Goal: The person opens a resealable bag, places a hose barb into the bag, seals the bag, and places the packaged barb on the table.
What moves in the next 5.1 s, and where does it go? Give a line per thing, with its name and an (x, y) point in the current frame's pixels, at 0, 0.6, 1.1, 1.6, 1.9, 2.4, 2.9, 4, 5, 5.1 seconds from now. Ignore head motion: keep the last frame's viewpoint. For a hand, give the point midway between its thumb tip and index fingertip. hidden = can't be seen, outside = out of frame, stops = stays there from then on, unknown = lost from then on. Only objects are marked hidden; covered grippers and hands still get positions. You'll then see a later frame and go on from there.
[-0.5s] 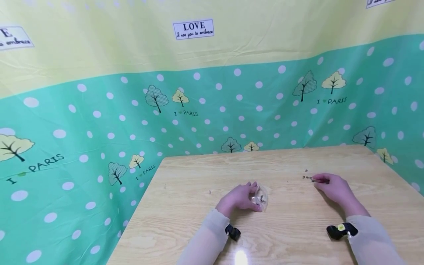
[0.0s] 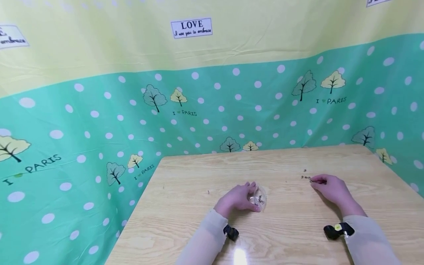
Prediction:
tiny metal hose barb: (311, 181) (310, 181) (310, 182) (310, 181) (309, 181) (309, 181) (288, 181) (260, 189) hidden hidden
right hand: (313, 183) (313, 184) (313, 184) (312, 183) (312, 182) (310, 183) (289, 184) (262, 190) (297, 177) (301, 177)

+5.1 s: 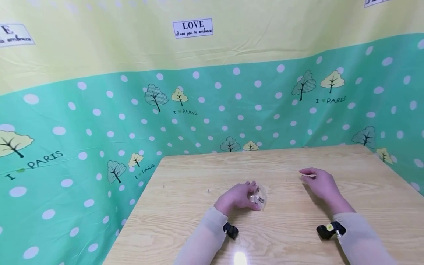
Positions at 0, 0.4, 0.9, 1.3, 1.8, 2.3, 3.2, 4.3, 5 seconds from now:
tiny metal hose barb: (309, 177) (309, 177) (309, 177) (309, 179) (309, 180) (308, 182) (306, 185) (287, 186) (263, 189)
right hand: (301, 175) (311, 178) (311, 179) (311, 182) (311, 183) (311, 184) (307, 187) (287, 189) (263, 192)

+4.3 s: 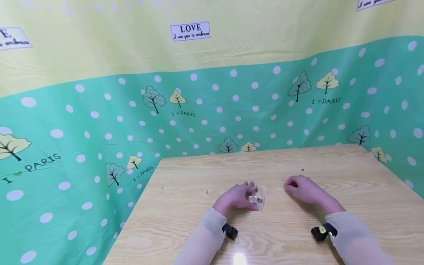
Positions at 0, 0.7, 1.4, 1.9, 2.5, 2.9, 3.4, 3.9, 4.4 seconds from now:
tiny metal hose barb: (285, 185) (261, 189) (260, 185) hidden hidden hidden hidden hidden hidden
right hand: (285, 189) (261, 192) (260, 188) (261, 187) (263, 188) (272, 185) (282, 185) (291, 181) (301, 179)

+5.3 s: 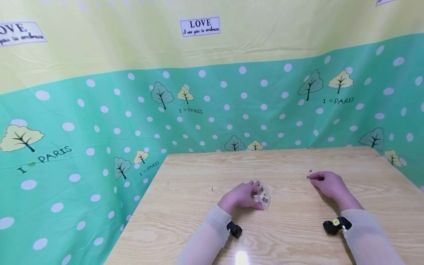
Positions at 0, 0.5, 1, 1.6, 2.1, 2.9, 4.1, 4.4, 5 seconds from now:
tiny metal hose barb: (310, 178) (309, 181) (310, 183) (310, 184) (305, 184) (276, 186) (265, 187) (264, 187) hidden
right hand: (312, 181) (313, 183) (312, 185) (312, 185) (306, 184) (277, 188) (265, 189) (265, 189) (286, 182)

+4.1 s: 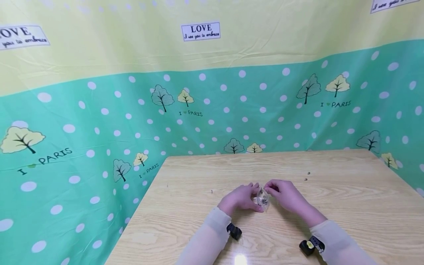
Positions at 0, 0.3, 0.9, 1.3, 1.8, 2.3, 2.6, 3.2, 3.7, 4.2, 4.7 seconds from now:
right hand: (264, 191) (265, 191) (285, 185) (304, 180) (310, 182) (308, 181) stops

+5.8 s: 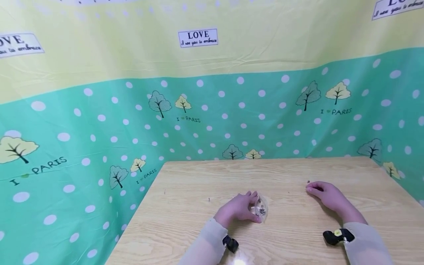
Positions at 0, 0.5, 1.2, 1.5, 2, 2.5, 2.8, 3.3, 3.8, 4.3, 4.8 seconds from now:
tiny metal hose barb: (307, 188) (287, 189) (262, 198) (261, 199) hidden hidden hidden hidden hidden hidden hidden
tiny metal hose barb: (309, 181) (309, 181) (309, 181) (309, 181) (309, 181) (309, 181) (309, 181) (308, 182) (307, 183) (303, 188) (284, 191)
right hand: (307, 188) (286, 192) (262, 200) (261, 202) (266, 200) (306, 182) (310, 181) (310, 184) (310, 185) (304, 190) (283, 195)

